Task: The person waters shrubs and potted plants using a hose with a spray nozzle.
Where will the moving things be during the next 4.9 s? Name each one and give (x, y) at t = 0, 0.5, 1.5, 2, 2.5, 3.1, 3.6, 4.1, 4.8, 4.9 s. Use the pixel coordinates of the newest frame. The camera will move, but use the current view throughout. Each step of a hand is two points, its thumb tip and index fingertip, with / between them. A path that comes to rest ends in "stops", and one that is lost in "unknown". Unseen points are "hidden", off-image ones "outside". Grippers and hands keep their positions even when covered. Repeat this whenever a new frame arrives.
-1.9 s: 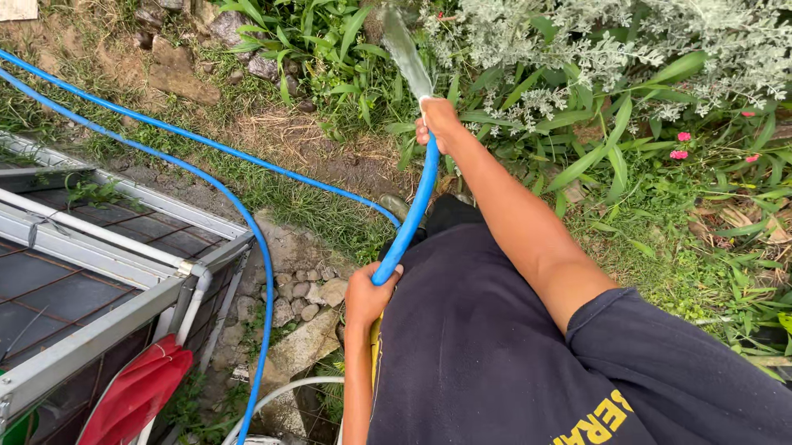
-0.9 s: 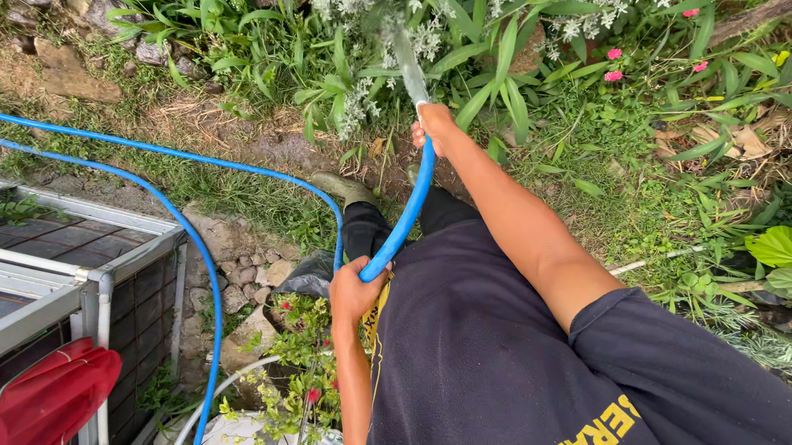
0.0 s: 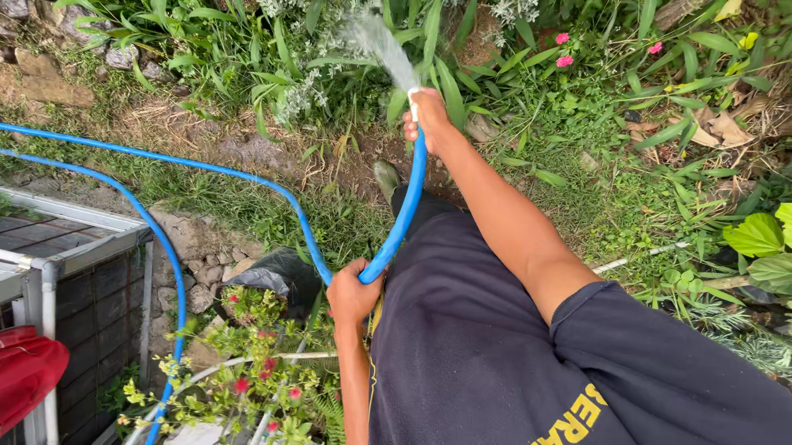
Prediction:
blue garden hose with white nozzle: (410, 206) (468, 203) (439, 97) (419, 49) (385, 31) (380, 22) (394, 47) (389, 55) (385, 46) (390, 48)
left hand: (382, 268)/(371, 275) (439, 264)/(427, 274) (407, 160)/(393, 174) (378, 117)/(365, 128) (347, 101)/(341, 112) (339, 99)/(335, 108) (354, 117)/(347, 130) (341, 124)/(334, 135) (333, 120)/(327, 130) (335, 122)/(328, 132)
right hand: (412, 96)/(416, 94) (468, 74)/(465, 68) outside outside outside outside outside outside outside outside

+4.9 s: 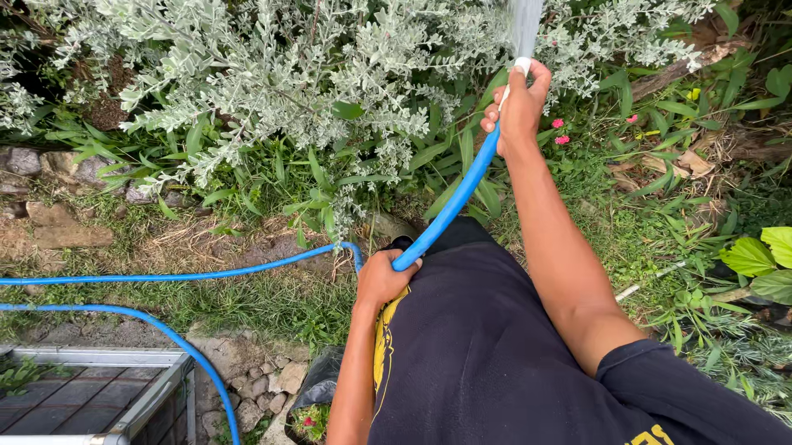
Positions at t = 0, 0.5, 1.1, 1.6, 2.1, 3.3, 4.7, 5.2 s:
blue garden hose with white nozzle: (460, 198) (484, 213) (525, 241) (534, 273) (554, 294) (634, 305) (500, 277) (316, 261)
left hand: (420, 264)/(410, 270) (440, 278)/(426, 282) (492, 302)/(478, 310) (514, 332)/(501, 340) (529, 357)/(519, 364) (639, 374)/(637, 378) (521, 336)/(516, 340) (353, 322)/(357, 327)
right hand: (519, 70)/(521, 67) (527, 101)/(527, 101) (553, 133)/(551, 130) (543, 169)/(541, 169) (560, 188)/(556, 186) (585, 212)/(582, 212) (436, 156)/(430, 153) (182, 140)/(177, 138)

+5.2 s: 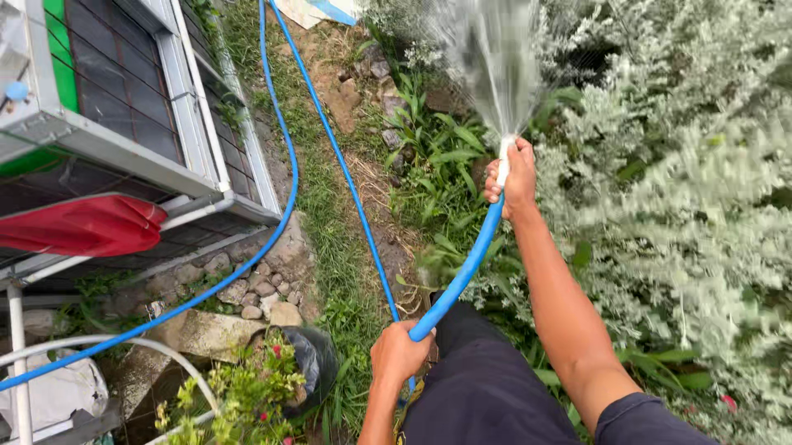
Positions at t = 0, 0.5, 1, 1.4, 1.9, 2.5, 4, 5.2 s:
blue garden hose with white nozzle: (469, 271) (471, 163) (474, 184) (457, 148) (392, 42) outside outside outside
left hand: (432, 328)/(423, 335) (424, 214)/(418, 224) (416, 228)/(410, 232) (407, 193)/(400, 201) (336, 121)/(330, 131) outside outside outside
right hand: (514, 142)/(510, 139) (534, 37)/(522, 46) (529, 106)/(527, 111) (508, 54)/(501, 55) outside outside outside outside

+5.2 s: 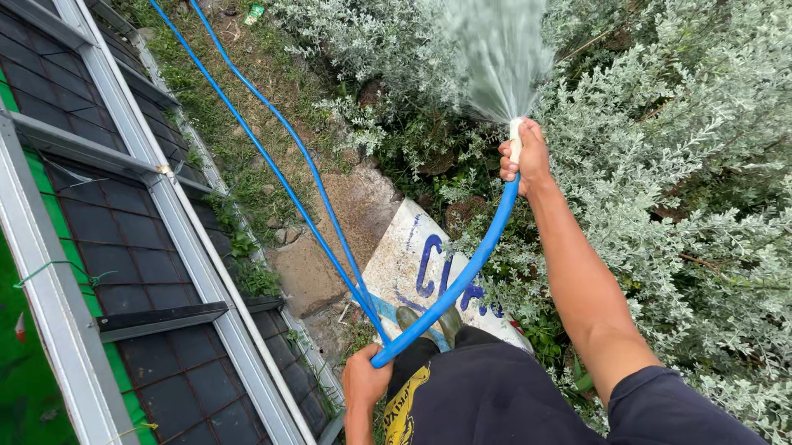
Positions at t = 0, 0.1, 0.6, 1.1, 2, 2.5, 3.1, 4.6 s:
blue garden hose with white nozzle: (464, 279) (468, 281) (472, 276) (491, 307) (549, 367) (584, 432) outside outside
left hand: (390, 354)/(385, 361) (395, 354)/(388, 361) (404, 353)/(398, 359) (406, 371)/(400, 376) (437, 405)/(431, 407) (448, 423)/(444, 420) (485, 430)/(481, 427) (455, 426)/(441, 423)
right hand: (524, 126)/(517, 122) (528, 125)/(521, 124) (534, 115)/(526, 113) (572, 163)/(566, 160) (692, 240)/(682, 231) (774, 357)/(765, 348) outside (736, 372)/(727, 363)

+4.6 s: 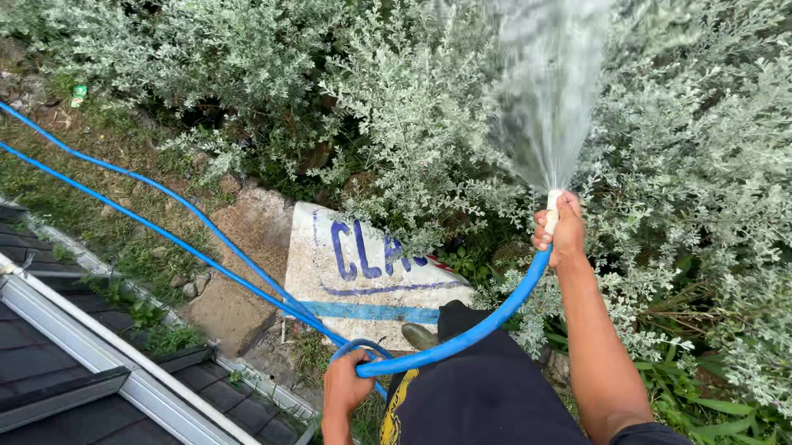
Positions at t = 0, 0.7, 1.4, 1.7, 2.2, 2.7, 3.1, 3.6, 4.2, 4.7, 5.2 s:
blue garden hose with white nozzle: (483, 330) (439, 247) (406, 210) (396, 229) (427, 290) (522, 372) (581, 406) (598, 364) (608, 372) (677, 433) outside
left hand: (379, 361)/(368, 366) (402, 315)/(386, 319) (395, 282)/(384, 297) (398, 299)/(389, 318) (414, 360)/(405, 376) (465, 433)/(454, 435) (521, 439)/outside (559, 430)/outside outside outside outside
right hand: (564, 198)/(557, 195) (468, 118)/(461, 118) (394, 79)/(390, 79) (359, 103)/(353, 103) (394, 163)/(387, 162) (525, 242)/(517, 241) (587, 265)/(582, 265) (570, 213)/(561, 213) (553, 224)/(542, 223) (628, 287)/(617, 286) (733, 345)/(717, 339)

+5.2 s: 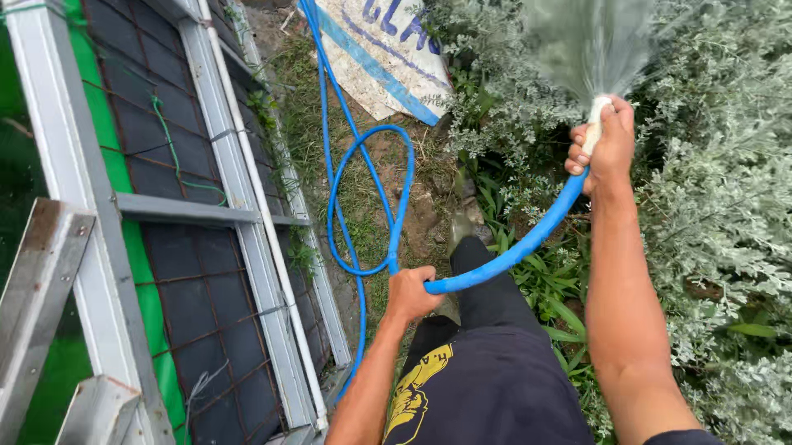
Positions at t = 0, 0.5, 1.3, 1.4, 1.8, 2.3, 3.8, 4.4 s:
blue garden hose with white nozzle: (520, 251) (551, 343) outside outside outside outside outside outside
left hand: (442, 288)/(427, 289) (469, 357)/(457, 358) outside outside outside outside outside outside
right hand: (610, 108)/(602, 101) (652, 221)/(644, 216) outside outside outside outside outside outside

